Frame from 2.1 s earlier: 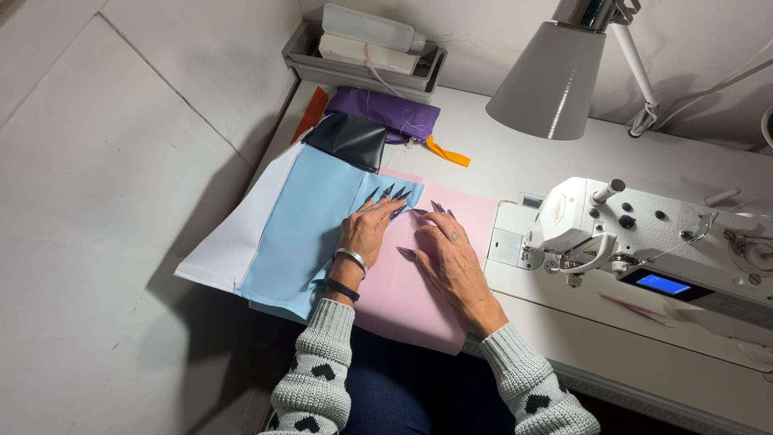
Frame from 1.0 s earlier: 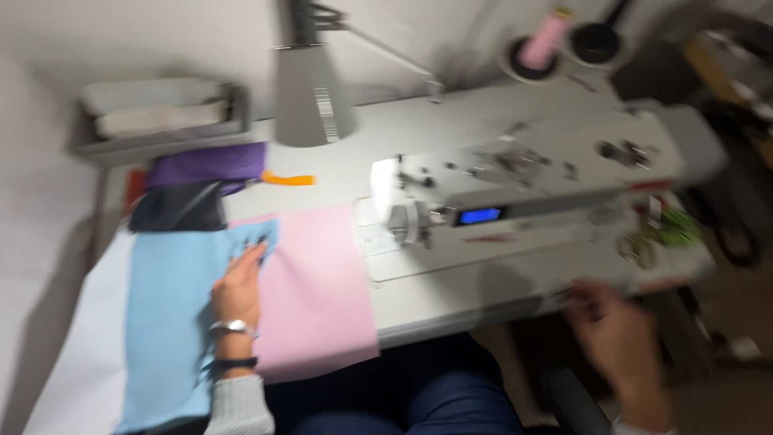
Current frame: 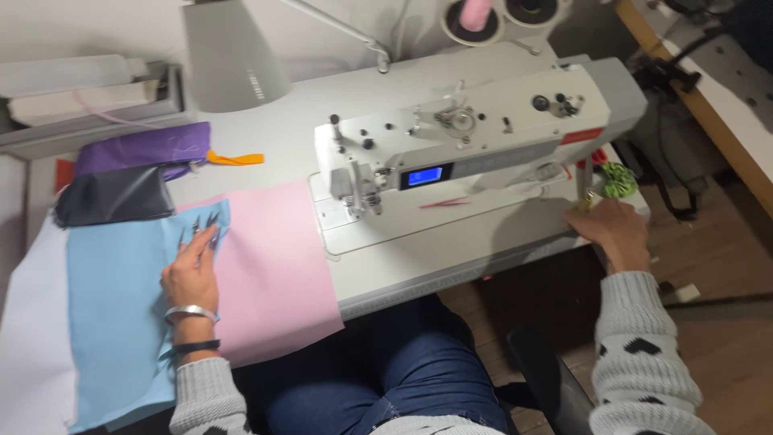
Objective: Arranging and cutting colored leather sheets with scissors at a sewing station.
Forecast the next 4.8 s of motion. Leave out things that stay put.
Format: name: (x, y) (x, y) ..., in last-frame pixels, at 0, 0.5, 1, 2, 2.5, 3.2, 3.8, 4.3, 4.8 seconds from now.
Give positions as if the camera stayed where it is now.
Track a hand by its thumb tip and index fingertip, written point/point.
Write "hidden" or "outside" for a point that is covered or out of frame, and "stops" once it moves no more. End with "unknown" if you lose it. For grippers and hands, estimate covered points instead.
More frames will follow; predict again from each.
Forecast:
gold-handled scissors: (587, 198) (582, 220) (502, 234) (237, 279) (239, 279) (249, 265) (245, 259) (245, 258) (256, 260)
small light blue leather sheet: (196, 278) (199, 274) (217, 276) (204, 273) (205, 273) (215, 273) (214, 273) (217, 273) (234, 275)
pink leather sheet: (273, 272) (273, 272) (273, 272) (262, 264) (260, 263) (265, 263) (258, 262) (255, 262) (270, 273)
light blue and white leather panel: (91, 326) (91, 326) (103, 346) (104, 334) (105, 334) (121, 338) (122, 337) stops
black leather pouch: (116, 197) (116, 197) (116, 197) (116, 197) (116, 197) (132, 216) (141, 214) (148, 212) (148, 212)
left hand: (208, 255)/(211, 227) (209, 255)/(210, 231) (218, 257)/(222, 233) (214, 259)/(205, 240) (216, 259)/(208, 242) (229, 264)/(225, 242) (230, 265)/(226, 245) (231, 266)/(227, 246) (246, 246)/(233, 242)
right hand: (569, 219)/(593, 237) (592, 244)/(605, 244) unknown

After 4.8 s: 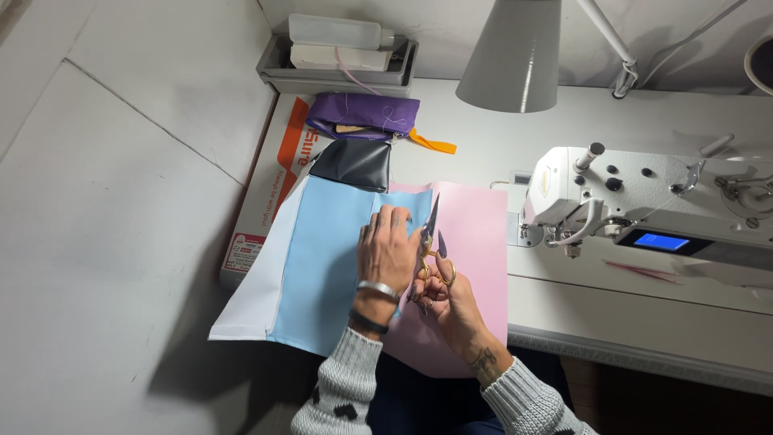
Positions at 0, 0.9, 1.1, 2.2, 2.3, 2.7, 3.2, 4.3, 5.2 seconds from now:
gold-handled scissors: (428, 245) (426, 275) (429, 277) (436, 300) (448, 319) (486, 332) (501, 336) (482, 335) (485, 318)
small light blue leather sheet: (397, 248) (393, 256) (394, 256) (397, 253) (401, 255) (410, 270) (403, 253) (394, 253) (394, 253)
light blue and white leather panel: (306, 263) (311, 274) (310, 275) (310, 272) (310, 276) (318, 272) (308, 252) (311, 247) (311, 247)
left hand: (419, 226)/(408, 217) (410, 236)/(410, 237) (412, 237)/(412, 238) (412, 234)/(412, 235) (413, 237)/(411, 235) (404, 269)/(388, 239) (393, 249)/(383, 219) (253, 314)/(275, 274) (432, 244)/(398, 202)
right hand: (443, 250)/(422, 276) (429, 293)/(425, 309) (430, 296)/(429, 314) (444, 319)/(439, 331) (459, 333)/(453, 348) (506, 348)/(490, 365) (525, 350)/(508, 366) (510, 348)/(493, 365) (510, 329)/(495, 343)

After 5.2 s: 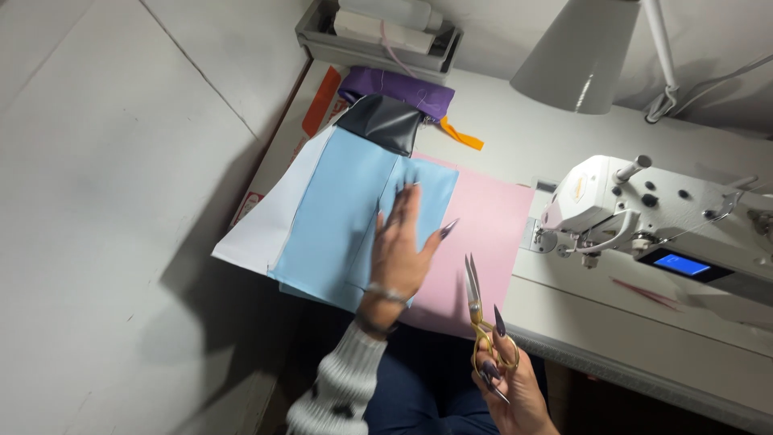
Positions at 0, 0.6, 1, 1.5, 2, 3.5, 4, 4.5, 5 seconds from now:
gold-handled scissors: (477, 317) (476, 245) (480, 245) (473, 251) (429, 258) (437, 260) stops
small light blue leather sheet: (405, 227) (403, 232) (409, 224) (392, 223) (397, 206) (408, 220) (407, 221) (405, 221) (405, 228)
pink leather sheet: (469, 249) (469, 249) (490, 252) (471, 245) (474, 220) (485, 222) (480, 222) (472, 219) (467, 220)
light blue and white leather panel: (316, 214) (316, 214) (316, 214) (314, 221) (317, 217) (328, 239) stops
black leather pouch: (382, 123) (382, 123) (382, 123) (382, 123) (380, 125) (382, 143) stops
left hand: (438, 234)/(412, 186) (432, 202)/(431, 186) (418, 208)/(419, 208) (402, 203)/(406, 196) (406, 199)/(411, 195) (410, 212)/(411, 208) (413, 214)/(413, 211) (412, 217)/(413, 212) (415, 223)/(415, 220)
right hand: (500, 331)/(482, 342) (480, 246)/(470, 268) (481, 248)/(472, 269) (476, 254)/(467, 273) (434, 265)/(420, 284) (435, 284)/(433, 293) (438, 282)/(436, 291) (437, 280)/(435, 286) (435, 276)/(434, 285)

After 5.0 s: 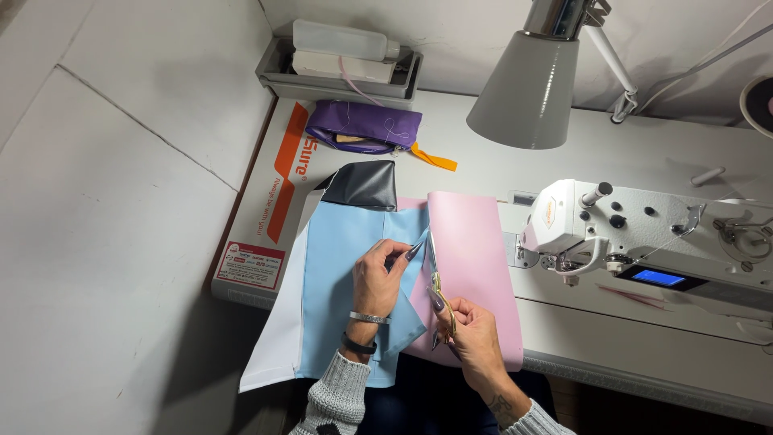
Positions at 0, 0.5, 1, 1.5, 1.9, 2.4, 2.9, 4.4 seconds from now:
gold-handled scissors: (436, 285) (435, 278) (433, 272) (434, 272) (435, 273) (435, 273) (433, 270) (436, 261)
right hand: (437, 309)/(438, 317) (436, 297)/(439, 311) (434, 289)/(437, 305) (436, 292)/(440, 304) (436, 292)/(441, 304) (439, 292)/(439, 303) (435, 289)/(438, 302) (437, 271)/(440, 294)

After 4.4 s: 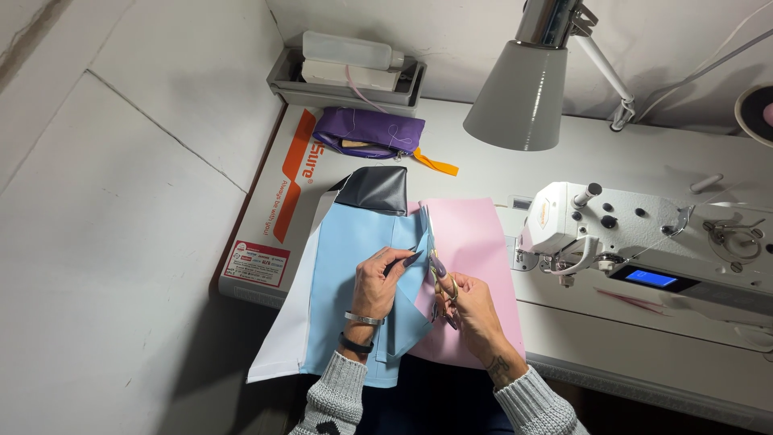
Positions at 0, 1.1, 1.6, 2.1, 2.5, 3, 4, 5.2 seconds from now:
left hand: (408, 258)/(415, 259) (418, 236)/(420, 246) (412, 235)/(414, 247) stops

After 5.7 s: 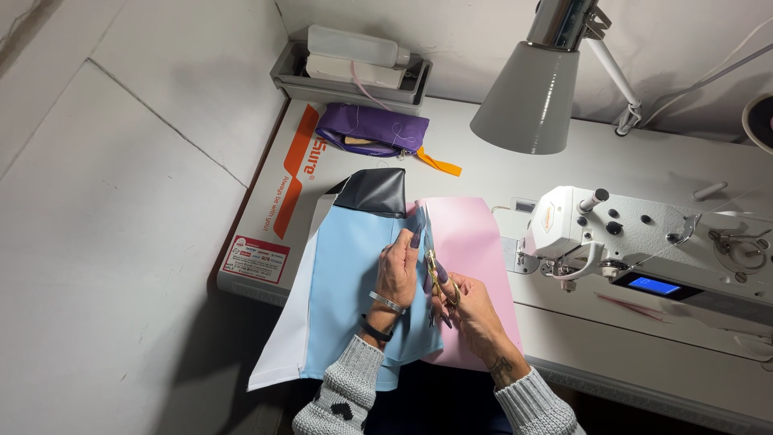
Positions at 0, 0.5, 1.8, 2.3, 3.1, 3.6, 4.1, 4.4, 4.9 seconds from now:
gold-handled scissors: (432, 260) (433, 257) (432, 252) (433, 250) (430, 248) stops
left hand: (414, 239)/(416, 252) (416, 240)/(417, 254) (418, 229)/(419, 242) (416, 229)/(419, 241) (416, 231)/(419, 243) (415, 228)/(419, 241) stops
right hand: (439, 273)/(438, 293) (441, 269)/(440, 288) (436, 263)/(437, 285) (436, 260)/(436, 283) (435, 261)/(439, 284) (438, 258)/(441, 279) (439, 255)/(436, 277) (432, 259)/(437, 280) (428, 258)/(438, 278)

